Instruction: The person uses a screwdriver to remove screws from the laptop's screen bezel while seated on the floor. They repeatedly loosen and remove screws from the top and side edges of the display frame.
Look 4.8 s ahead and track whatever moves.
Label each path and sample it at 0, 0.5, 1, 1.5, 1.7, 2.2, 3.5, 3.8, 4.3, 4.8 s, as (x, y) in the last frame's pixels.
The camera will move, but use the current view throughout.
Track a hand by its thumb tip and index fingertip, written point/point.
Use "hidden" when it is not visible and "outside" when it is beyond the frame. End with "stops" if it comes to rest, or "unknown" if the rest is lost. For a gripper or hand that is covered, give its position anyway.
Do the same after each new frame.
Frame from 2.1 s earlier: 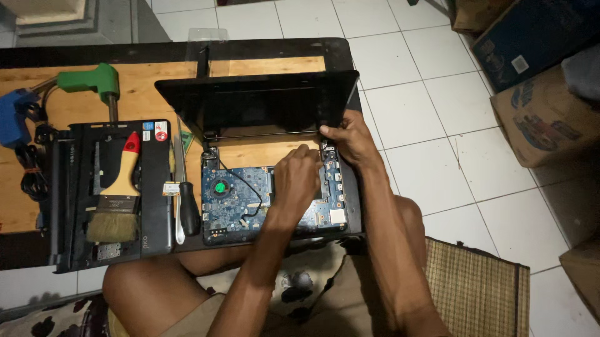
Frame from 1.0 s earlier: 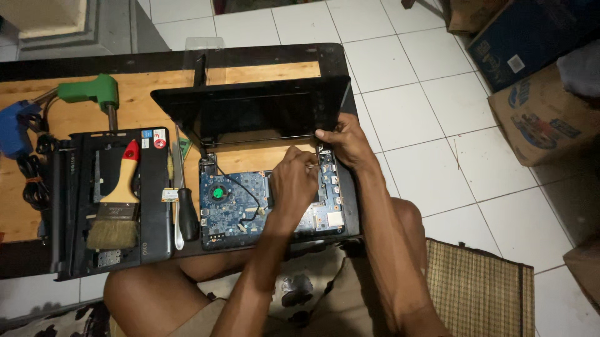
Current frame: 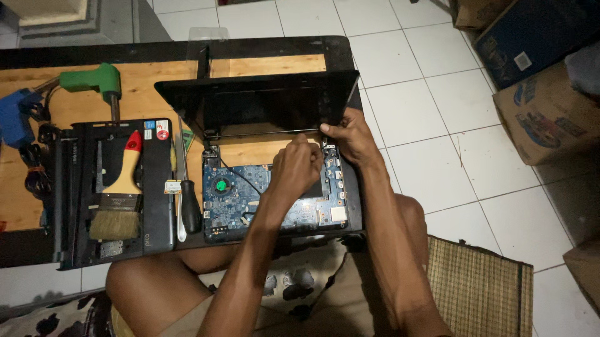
long screwdriver with black handle: (186, 183) (186, 183) (186, 183) (186, 183) (186, 183) (186, 183) (198, 109) (299, 77) (304, 93) (305, 92)
left hand: (317, 159)/(316, 162) (320, 168)/(320, 161) (318, 186)/(322, 185) (340, 189)/(326, 177) (335, 187)/(325, 177) (263, 206)/(273, 195) (206, 132)/(215, 127) (296, 98)/(283, 99) (304, 111)/(285, 109) (292, 113)/(288, 108)
right hand: (319, 128)/(321, 114) (319, 128)/(321, 114) (322, 127)/(325, 117) (320, 126)/(322, 112) (323, 128)/(324, 114) (320, 127)/(322, 112) (318, 127)/(318, 111) (315, 126)/(318, 108) (324, 133)/(326, 108) (300, 118)/(291, 83)

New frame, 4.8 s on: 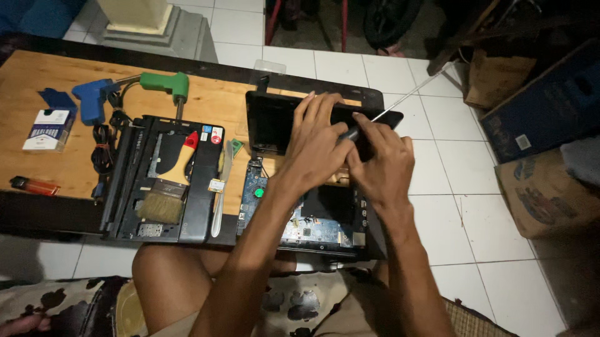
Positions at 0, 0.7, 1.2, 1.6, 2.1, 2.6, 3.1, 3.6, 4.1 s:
long screwdriver with black handle: (362, 126) (499, 155) (450, 156) (450, 157) (450, 158) (442, 155) (413, 142) (421, 137) (420, 134)
left hand: (349, 140)/(343, 136) (338, 140)/(348, 127) (332, 142)/(344, 138) (332, 142)/(343, 138) (333, 142)/(342, 138) (333, 141)/(342, 139) (335, 143)/(343, 138) (338, 139)/(342, 134) (335, 139)/(342, 135)
right hand: (352, 146)/(354, 117) (499, 147)/(487, 154) (436, 156)/(423, 164) (441, 155)/(426, 164) (446, 156)/(429, 167) (426, 153)/(416, 166) (398, 145)/(394, 153) (410, 147)/(400, 138) (388, 154)/(395, 142)

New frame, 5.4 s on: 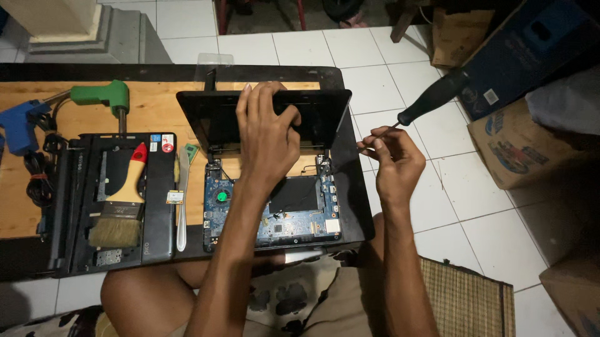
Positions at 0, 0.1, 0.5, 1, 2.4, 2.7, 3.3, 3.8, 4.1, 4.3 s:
long screwdriver with black handle: (403, 119) (404, 119) (376, 122) (375, 110) (383, 120) (379, 122) (381, 98) (418, 97) (441, 102) (400, 98)
left hand: (289, 129)/(294, 127) (289, 129)/(294, 127) (290, 128)/(295, 127) (289, 128)/(293, 124) (290, 128)/(292, 128) (288, 129)/(292, 128) (287, 130)/(290, 129) (304, 165)/(300, 148) (304, 152)/(291, 149) (310, 144)/(293, 144)
right hand: (375, 139)/(373, 132) (376, 139)/(374, 132) (342, 145)/(344, 138) (352, 136)/(341, 132) (344, 151)/(340, 148) (339, 154)/(342, 149) (354, 152)/(347, 147) (353, 124)/(353, 121) (374, 129)/(378, 127) (391, 154)/(383, 142)

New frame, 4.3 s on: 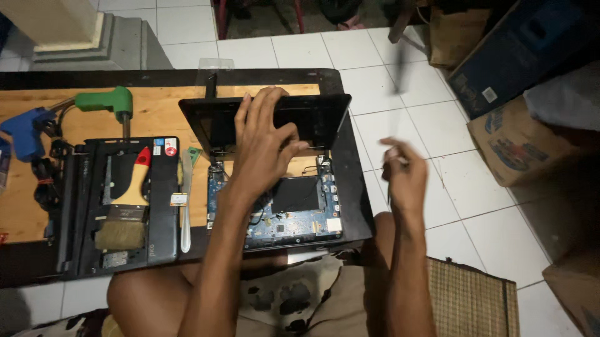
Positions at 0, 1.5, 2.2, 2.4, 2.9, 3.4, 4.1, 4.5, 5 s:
long screwdriver with black handle: (397, 98) (340, 146) stops
left hand: (310, 145)/(294, 146) (307, 134)/(294, 140) (308, 134)/(294, 140) (307, 136)/(295, 139) (306, 136)/(293, 140) (306, 139)/(293, 141) (307, 142)/(293, 145) (306, 145)/(293, 144) (306, 133)/(293, 136)
right hand: (390, 153)/(382, 142) (326, 202)/(333, 180) (323, 193)/(326, 174) (321, 183)/(325, 167) (326, 199)/(335, 167) (327, 198)/(333, 170) (317, 199)/(325, 171) (324, 202)/(340, 180) (323, 201)/(345, 180)

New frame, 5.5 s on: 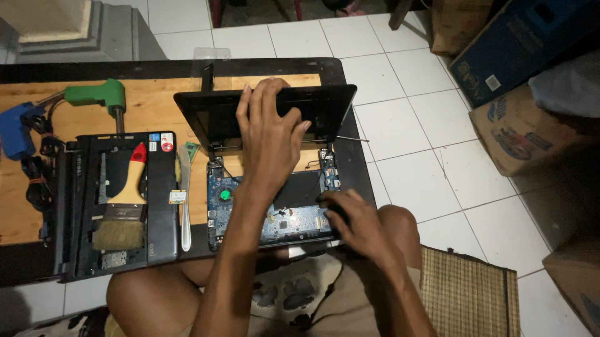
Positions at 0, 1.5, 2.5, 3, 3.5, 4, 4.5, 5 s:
long screwdriver with black handle: (344, 138) (344, 138) (344, 138) (344, 138) (341, 136) (464, 126) (477, 186) (456, 173)
left hand: (308, 122)/(295, 125) (309, 128)/(296, 130) (307, 135)/(295, 137) (315, 131)/(299, 139) (316, 127)/(297, 141) (307, 119)/(299, 138) (310, 119)/(301, 141) (311, 122)/(303, 142)
right hand: (327, 214)/(322, 198) (318, 232)/(315, 204) (349, 173)/(351, 163) (392, 108)/(393, 102) (345, 148)/(342, 132) (445, 137)/(438, 144) (368, 142)/(361, 148) (350, 141)/(343, 144)

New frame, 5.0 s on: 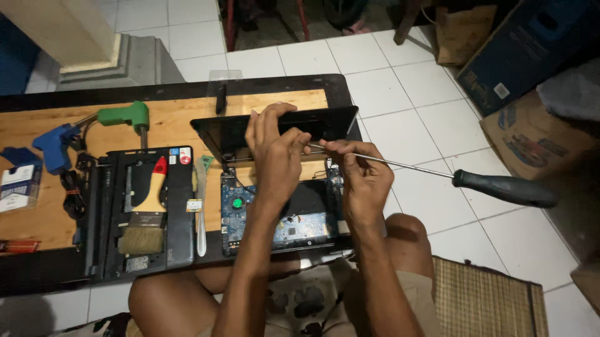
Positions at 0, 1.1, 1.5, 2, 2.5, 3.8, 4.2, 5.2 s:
long screwdriver with black handle: (450, 176) (441, 174) (437, 170) (444, 167) (441, 160) (414, 137) (406, 135) (452, 121)
left hand: (313, 132)/(306, 152) (307, 132)/(312, 141) (308, 139)/(311, 143) (310, 143)/(312, 144) (313, 146)/(315, 145) (306, 141)/(306, 137) (307, 142)/(305, 139) (309, 159)/(308, 150)
right hand: (348, 149)/(342, 152) (352, 144)/(346, 147) (352, 145)/(348, 145) (352, 147)/(346, 149) (354, 144)/(348, 146) (351, 166)/(348, 166) (349, 166)/(347, 165) (356, 154)/(351, 158)

